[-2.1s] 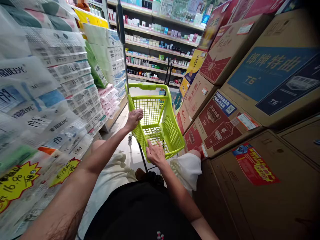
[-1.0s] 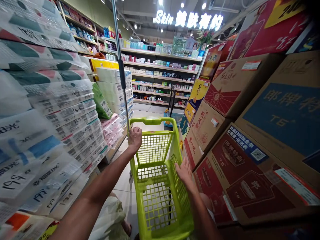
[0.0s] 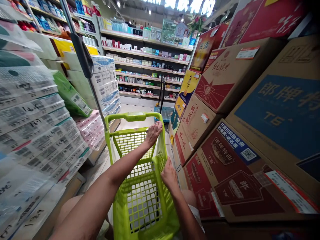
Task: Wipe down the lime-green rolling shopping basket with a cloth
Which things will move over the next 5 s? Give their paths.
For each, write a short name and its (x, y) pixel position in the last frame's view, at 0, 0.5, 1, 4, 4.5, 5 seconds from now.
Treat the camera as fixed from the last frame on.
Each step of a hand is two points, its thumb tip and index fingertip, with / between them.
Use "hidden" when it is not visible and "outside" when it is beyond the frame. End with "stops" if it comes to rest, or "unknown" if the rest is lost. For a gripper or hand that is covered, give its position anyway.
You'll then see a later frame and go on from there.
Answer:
pinkish cleaning cloth: (158, 126) (155, 133) (143, 142) hidden (151, 137) (146, 150)
left hand: (155, 132)/(161, 128) (150, 140)/(157, 138) (146, 146)/(152, 147) unknown

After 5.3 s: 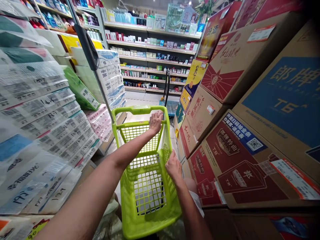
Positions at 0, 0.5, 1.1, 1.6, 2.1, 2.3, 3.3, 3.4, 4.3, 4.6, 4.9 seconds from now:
lime-green rolling shopping basket: (146, 169) (149, 166) (152, 153) (152, 151) (150, 142) (151, 140) (152, 138) (152, 138) (155, 144) (155, 146) (156, 148)
pinkish cleaning cloth: (158, 116) (123, 120) (119, 144) (117, 142) (118, 135) (104, 130) (128, 158) (125, 151) (132, 177) (128, 163) (132, 173)
left hand: (157, 122)/(163, 115) (129, 123)/(131, 121) (122, 149)/(122, 140) (121, 147)/(119, 138) (118, 138)/(117, 131) (105, 131)/(103, 123) (132, 158)/(128, 154) (133, 154)/(129, 150) (132, 172)/(133, 167) (129, 163)/(125, 160) (134, 171)/(130, 167)
right hand: (171, 161)/(172, 150) (173, 158)/(174, 147) (173, 147)/(174, 137) (134, 166)/(139, 168) (149, 159)/(153, 160) (156, 157)/(159, 158) (165, 152)/(168, 157) (165, 153)/(168, 158) (173, 153)/(174, 157) (156, 154)/(154, 152) (159, 151)/(158, 157)

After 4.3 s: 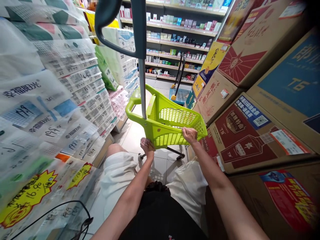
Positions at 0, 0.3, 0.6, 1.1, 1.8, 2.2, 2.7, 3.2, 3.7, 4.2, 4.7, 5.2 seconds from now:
lime-green rolling shopping basket: (166, 120) (167, 120) (168, 121) (171, 123) (171, 126) (171, 126) (171, 126) (169, 124) (167, 121) (166, 123) stops
pinkish cleaning cloth: (146, 143) (144, 132) (146, 140) (150, 143) (144, 132) (139, 123) (142, 125) (149, 129) (151, 120) (141, 129) (153, 137) (158, 126)
left hand: (146, 139)/(147, 137) (145, 132)/(142, 129) (148, 139)/(145, 136) (152, 141)/(148, 138) unknown
right hand: (182, 127)/(182, 132) (168, 126)/(166, 126) (171, 124)/(169, 129) (171, 125)/(171, 130) (172, 128)/(172, 132) (172, 128)/(172, 132) (174, 127)/(173, 131) (169, 125)/(168, 129) (170, 123)/(168, 128) (169, 123)/(170, 129) (184, 128)/(180, 127) (178, 132)/(168, 133)

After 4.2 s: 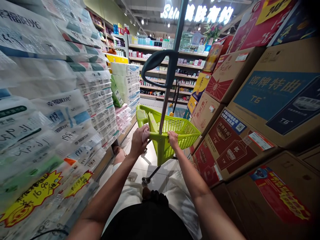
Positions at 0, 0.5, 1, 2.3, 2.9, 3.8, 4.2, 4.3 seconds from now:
pinkish cleaning cloth: (144, 133) (154, 139) (159, 131) (144, 125) (150, 124) (157, 128) (161, 125) (159, 126)
left hand: (149, 134)/(148, 127) (158, 139)/(158, 135) (164, 131)/(162, 131) (149, 128)/(147, 122) (155, 123)/(155, 122) (169, 123)/(164, 124) stops
right hand: (168, 131)/(169, 136) (180, 134)/(177, 133) (174, 135)/(167, 138) (180, 136)/(173, 142) (181, 136)/(174, 142) (173, 132)/(173, 138) (176, 133)/(175, 138) (176, 133)/(176, 138)

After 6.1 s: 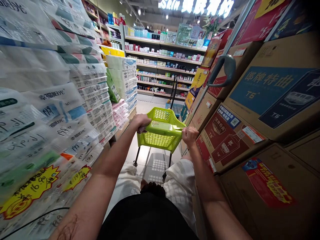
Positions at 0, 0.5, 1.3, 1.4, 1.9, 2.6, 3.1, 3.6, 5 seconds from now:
pinkish cleaning cloth: (142, 128) (141, 127) (143, 131) (143, 131) (134, 130) (134, 135) (139, 135) (143, 132) hidden
left hand: (151, 121)/(147, 124) (152, 126)/(151, 126) (152, 135)/(150, 132) (152, 135)/(150, 132) (133, 129)/(130, 128) (131, 130)/(133, 129) (136, 132)/(137, 129) (144, 132)/(143, 129) unknown
right hand: (184, 128)/(184, 135) (176, 124)/(175, 126) (164, 125)/(163, 124) (164, 125)/(163, 124) (165, 125)/(163, 125) (169, 126)/(166, 125) (176, 127)/(171, 126) stops

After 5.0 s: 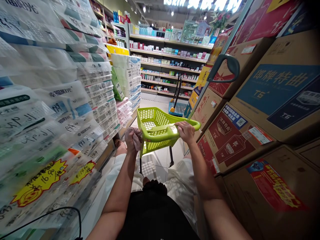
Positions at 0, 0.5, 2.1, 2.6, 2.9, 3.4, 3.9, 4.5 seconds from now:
pinkish cleaning cloth: hidden (139, 134) (149, 143) (150, 146) (150, 141) (152, 148) (149, 147) hidden
right hand: (179, 126)/(174, 125) (179, 126)/(174, 125) (172, 132)/(172, 139) (170, 131)/(169, 138) (168, 131)/(167, 138) (167, 132)/(166, 139) stops

